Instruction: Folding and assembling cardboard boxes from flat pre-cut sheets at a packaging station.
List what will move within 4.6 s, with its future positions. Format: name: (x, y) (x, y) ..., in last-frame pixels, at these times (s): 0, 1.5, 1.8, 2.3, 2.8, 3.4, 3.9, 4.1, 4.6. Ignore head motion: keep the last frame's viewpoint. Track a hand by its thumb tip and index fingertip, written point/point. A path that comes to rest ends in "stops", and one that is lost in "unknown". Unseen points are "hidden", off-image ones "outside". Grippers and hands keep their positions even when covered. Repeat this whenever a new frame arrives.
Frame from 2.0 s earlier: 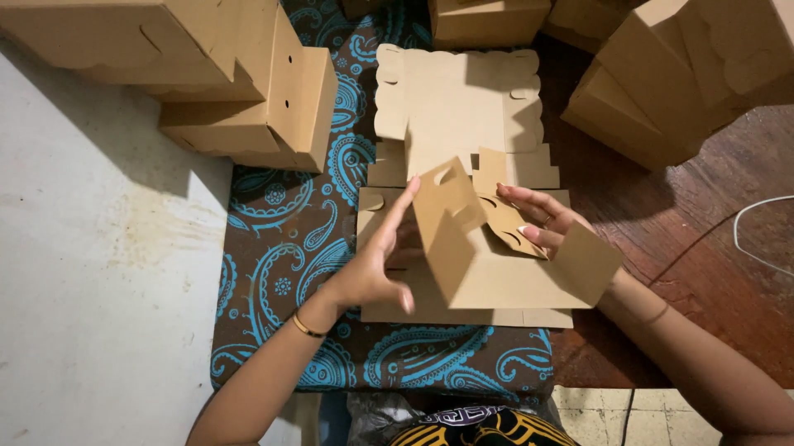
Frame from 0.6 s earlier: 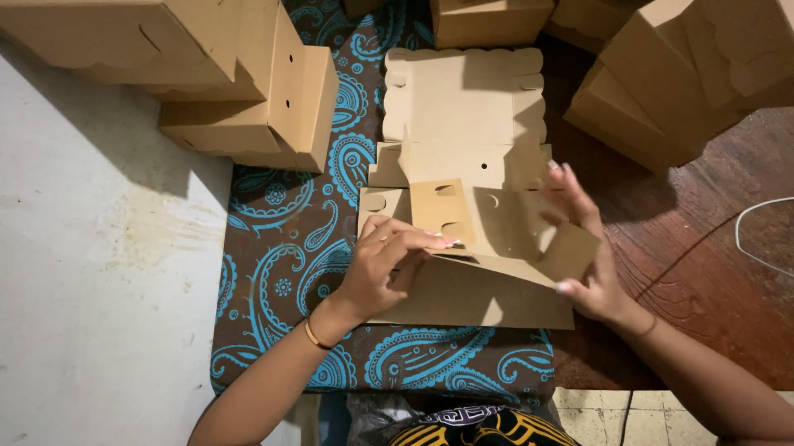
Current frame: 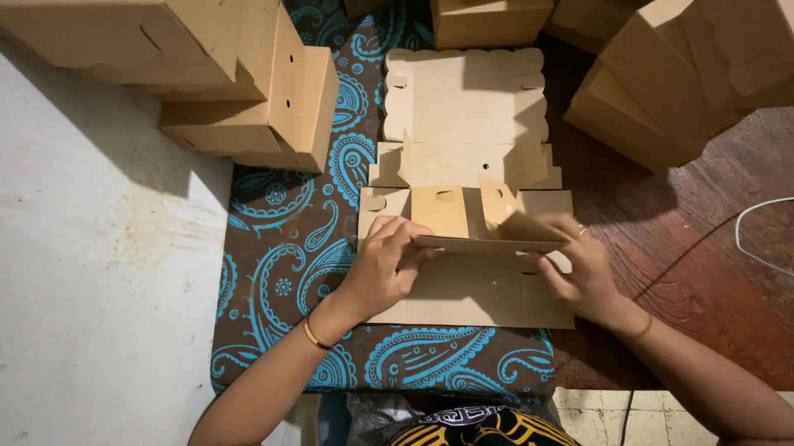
brown pre-cut cardboard box blank: (478, 198) (471, 180) (471, 174) (468, 186) (453, 217) (471, 217) (469, 217) (469, 217) (472, 211)
left hand: (432, 248)/(434, 244) (410, 219)/(412, 186) (388, 203)/(392, 182) (394, 196)/(395, 188) (407, 220)/(382, 182) (419, 233)/(417, 182) (411, 255)/(435, 213) (429, 280)/(425, 251) (409, 250)/(414, 237)
right hand: (532, 256)/(527, 241) (529, 240)/(523, 200) (548, 224)/(521, 206) (544, 261)/(506, 252) (512, 270)/(498, 261) (522, 257)/(514, 254) (521, 275)/(515, 274) (519, 261)/(519, 261) (515, 248)/(526, 226)

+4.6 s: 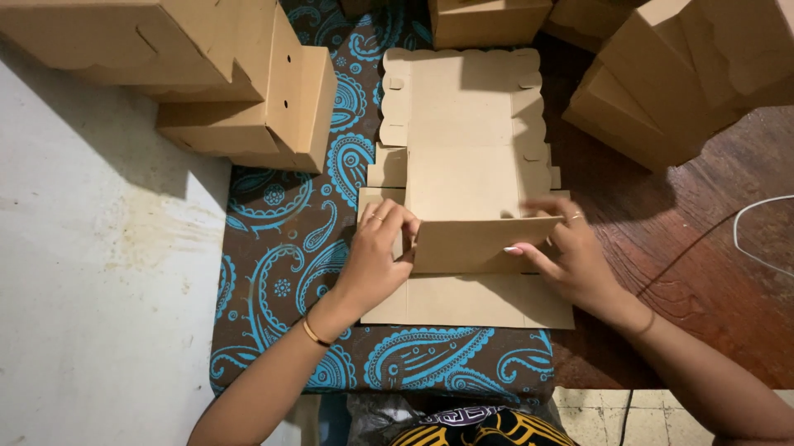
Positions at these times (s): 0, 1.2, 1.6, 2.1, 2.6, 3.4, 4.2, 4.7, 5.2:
brown pre-cut cardboard box blank: (471, 211) (477, 223) (475, 220) (475, 213) (492, 249) (485, 209) (473, 213) (469, 222) (469, 221)
left hand: (409, 250)/(413, 237) (450, 307)/(426, 185) (448, 300)/(441, 194) (449, 278)/(431, 205) (423, 235)/(423, 189) (443, 249)/(424, 224) (436, 242)/(409, 191) (448, 276)/(442, 214) (397, 269)/(451, 222)
right hand: (515, 247)/(525, 225) (522, 243)/(530, 202) (504, 251)/(514, 187) (533, 264)/(495, 202) (533, 276)/(515, 232) (518, 253)/(527, 214) (481, 276)/(498, 196) (489, 303)/(487, 209) (509, 286)/(489, 222)

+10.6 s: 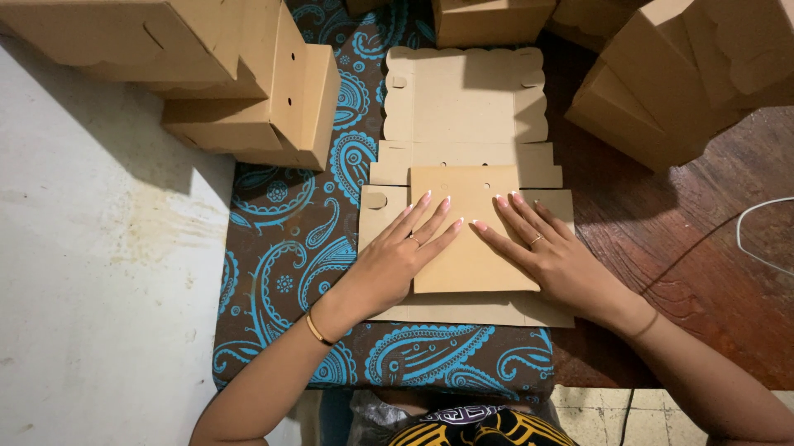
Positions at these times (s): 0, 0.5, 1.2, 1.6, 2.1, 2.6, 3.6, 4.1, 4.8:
brown pre-cut cardboard box blank: (469, 229) (469, 229) (469, 229) (469, 229) (469, 229) (469, 229) (469, 230) (469, 229) (476, 195)
left hand: (400, 255)/(460, 227) (401, 255)/(459, 226) (401, 254)/(460, 226) (399, 254)/(460, 226) (399, 255)/(460, 226) (399, 255)/(460, 226) (403, 259)/(459, 227) (405, 259)/(459, 227) (455, 147)/(375, 26)
right hand: (512, 297)/(486, 231) (511, 296)/(486, 231) (508, 297)/(486, 231) (505, 294)/(487, 231) (510, 296)/(486, 230) (507, 295)/(486, 230) (510, 296)/(484, 231) (504, 290)/(485, 231) (540, 140)/(608, 42)

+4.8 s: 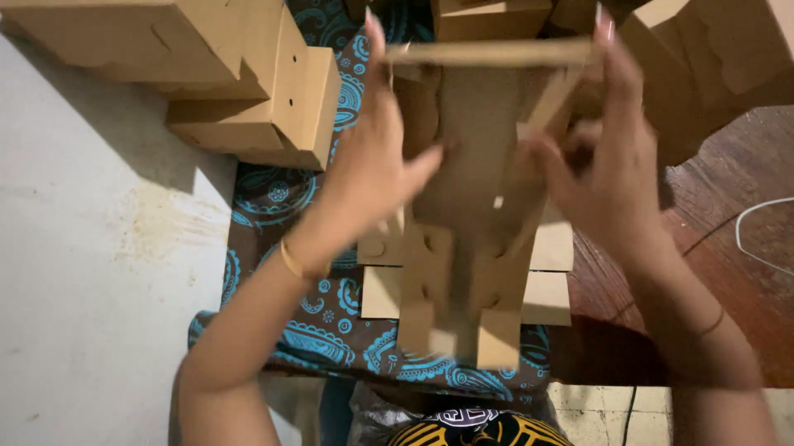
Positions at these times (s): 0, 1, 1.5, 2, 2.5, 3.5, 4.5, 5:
brown pre-cut cardboard box blank: (474, 192) (482, 176) (487, 165) (502, 184) (505, 190) (497, 177) (498, 172) (508, 172)
left hand: (453, 146)/(374, 27) (479, 18)/(476, 15) (449, 3)/(449, 3) (522, 58)/(530, 22) (533, 67)/(547, 28) (521, 57)/(530, 18) (528, 48)/(528, 8) (525, 49)/(540, 8)
right hand: (537, 138)/(601, 41) (503, 79)/(515, 1) (544, 45)/(546, 44) (587, 12)/(590, 36) (590, 17)/(593, 44) (563, 5)/(568, 39) outside/(577, 15) outside/(596, 26)

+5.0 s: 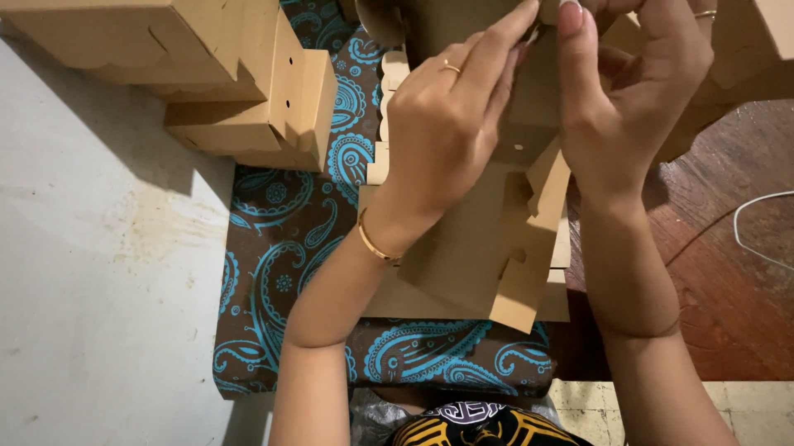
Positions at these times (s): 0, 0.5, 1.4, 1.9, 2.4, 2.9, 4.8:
brown pre-cut cardboard box blank: (502, 167) (499, 166) (507, 152) (503, 152) (502, 159) (510, 158) (458, 159)
left hand: (516, 46)/(529, 6) (533, 50)/(539, 1) (504, 56)/(551, 9) (503, 53)/(541, 2) (497, 53)/(527, 1) (515, 61)/(546, 6) (459, 44)/outside
right hand: outside/(584, 22) outside/(573, 21) outside/(590, 37) outside/(578, 32) outside/(576, 26) (587, 8)/(588, 26) (534, 5)/(535, 6)

